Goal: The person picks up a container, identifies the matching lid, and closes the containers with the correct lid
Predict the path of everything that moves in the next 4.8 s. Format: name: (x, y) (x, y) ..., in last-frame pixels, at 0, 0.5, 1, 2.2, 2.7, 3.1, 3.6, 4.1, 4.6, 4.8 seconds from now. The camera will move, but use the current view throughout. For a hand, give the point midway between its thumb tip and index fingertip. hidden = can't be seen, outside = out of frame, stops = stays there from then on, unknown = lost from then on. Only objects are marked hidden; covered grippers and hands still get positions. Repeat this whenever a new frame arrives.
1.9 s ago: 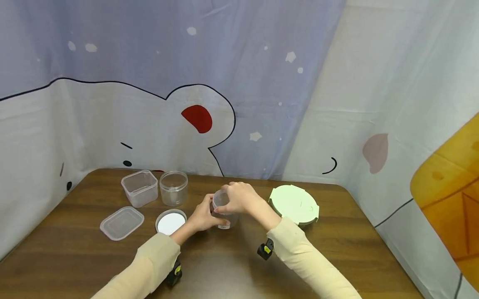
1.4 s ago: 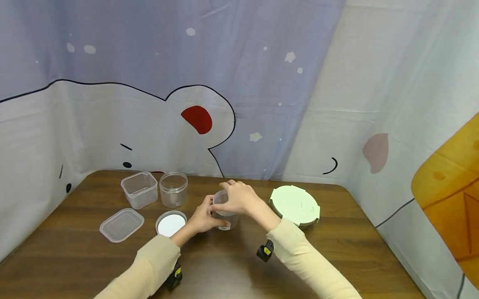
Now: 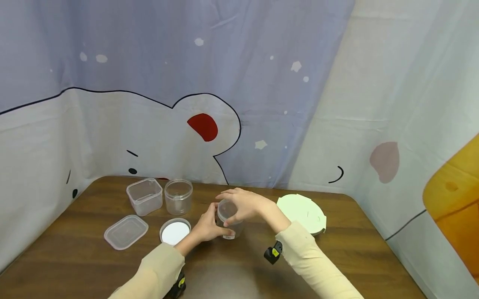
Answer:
tall clear plastic jar: (230, 224) (230, 225) (230, 224) (230, 225) (229, 225) (230, 224) (230, 223) (230, 223) (232, 219) (235, 215)
translucent round lid: (228, 208) (228, 210) (227, 207) (229, 209) (228, 207) (228, 207) (229, 207) (229, 207) (231, 203) (234, 198)
right hand: (221, 210) (223, 212) (224, 210) (226, 212) (224, 212) (225, 211) (224, 211) (226, 210) (228, 206) (231, 204)

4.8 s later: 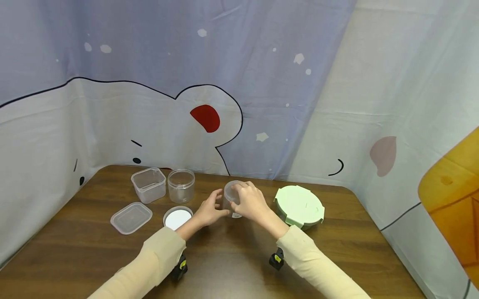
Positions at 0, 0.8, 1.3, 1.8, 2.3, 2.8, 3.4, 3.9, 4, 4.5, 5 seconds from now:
tall clear plastic jar: (236, 205) (238, 196) (242, 196) stops
translucent round lid: (235, 189) (240, 182) stops
round white lid with green tree label: (178, 218) (178, 218) (178, 218) (178, 218) (178, 221) (178, 220) (182, 226) (187, 228) (188, 229) (190, 230) (202, 220)
left hand: (226, 199) (206, 187) (185, 183) (178, 186) (175, 184) (177, 181) (179, 184) (180, 186) (180, 186) (180, 188) (185, 191)
right hand: (232, 195) (235, 189) (213, 188) (189, 204) (179, 219) (178, 219) (187, 225) (192, 230) (192, 230) (192, 228) (202, 219)

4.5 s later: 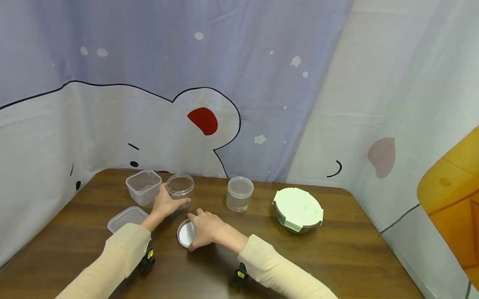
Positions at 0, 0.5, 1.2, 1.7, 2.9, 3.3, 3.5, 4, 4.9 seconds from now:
wide clear plastic jar: (180, 190) (184, 194) (192, 199) (197, 204) (198, 211) stops
round white lid with green tree label: (188, 233) (200, 224) (212, 199) (214, 190) (200, 193) (200, 194) stops
left hand: (178, 191) (183, 194) (191, 199) (197, 204) stops
right hand: (190, 232) (200, 222) (209, 196) (212, 189) (202, 193) (201, 192) (200, 193) (199, 193) (198, 196)

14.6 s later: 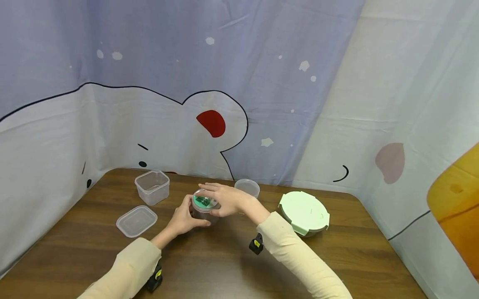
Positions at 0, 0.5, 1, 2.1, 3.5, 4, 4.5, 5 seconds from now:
wide clear plastic jar: (204, 214) (204, 213) (202, 213) (204, 213) (202, 214) (206, 207) (206, 203) (211, 201)
round white lid with green tree label: (205, 200) (205, 200) (204, 198) (204, 200) (204, 199) (208, 192) (211, 187) (216, 185)
left hand: (204, 208) (205, 209) (205, 209) (204, 208) (204, 207) (203, 206) (200, 203) (186, 193)
right hand: (204, 202) (202, 202) (199, 201) (198, 200) (199, 200) (204, 197) (210, 194) (202, 191)

